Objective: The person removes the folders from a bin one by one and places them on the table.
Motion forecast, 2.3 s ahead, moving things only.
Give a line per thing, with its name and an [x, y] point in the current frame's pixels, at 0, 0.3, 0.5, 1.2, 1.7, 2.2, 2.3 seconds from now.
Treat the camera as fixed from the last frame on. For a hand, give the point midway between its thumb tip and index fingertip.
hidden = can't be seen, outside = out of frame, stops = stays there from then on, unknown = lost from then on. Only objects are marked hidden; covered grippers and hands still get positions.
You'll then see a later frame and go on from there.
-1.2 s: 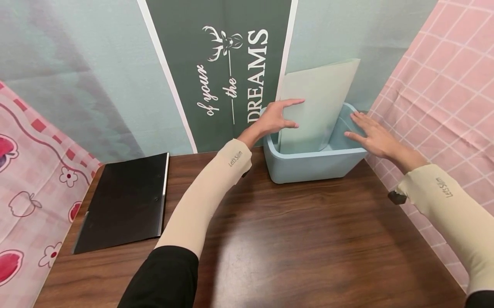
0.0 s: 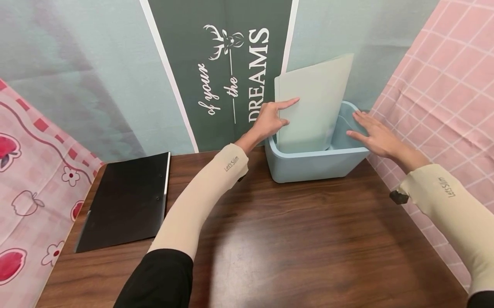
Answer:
pale green folder: [310, 108] [310, 105] [309, 102] [306, 92] [301, 87] [294, 83] [292, 82]
left hand: [298, 109] [298, 108] [297, 105] [293, 98] [287, 95] [281, 92] [279, 92]

